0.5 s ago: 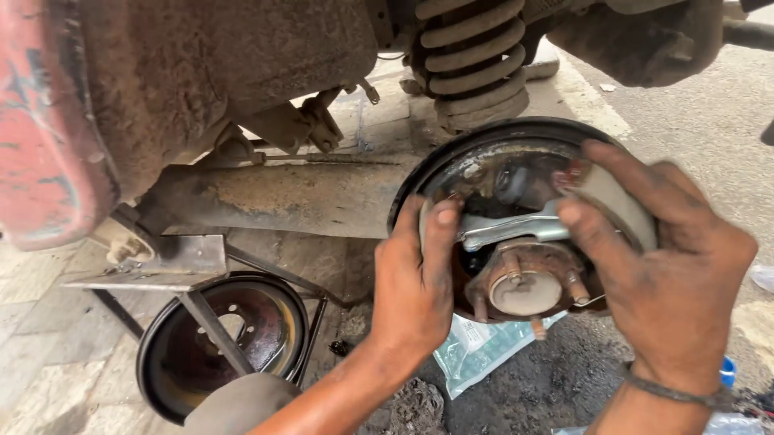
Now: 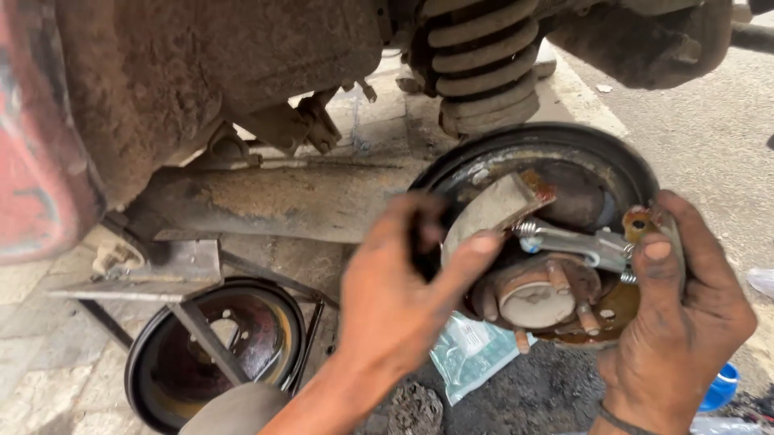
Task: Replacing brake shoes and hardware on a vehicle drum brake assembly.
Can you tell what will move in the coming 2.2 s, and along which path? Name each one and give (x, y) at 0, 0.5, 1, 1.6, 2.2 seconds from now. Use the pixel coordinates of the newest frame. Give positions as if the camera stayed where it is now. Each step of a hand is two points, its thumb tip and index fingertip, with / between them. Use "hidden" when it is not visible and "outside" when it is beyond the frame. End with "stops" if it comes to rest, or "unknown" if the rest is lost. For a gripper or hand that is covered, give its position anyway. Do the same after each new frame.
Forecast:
brake shoe pair with springs and adjuster strut: (562, 245) (544, 231) (548, 233) (550, 235) (560, 244)
left hand: (482, 234)/(438, 227) (480, 279)/(434, 347) (481, 246)/(438, 191) (496, 237)/(454, 215) (479, 240)/(455, 227)
right hand: (643, 233)/(667, 202) (611, 213)/(626, 201) (647, 279)/(648, 234) (663, 270)/(629, 225) (662, 272)/(656, 236)

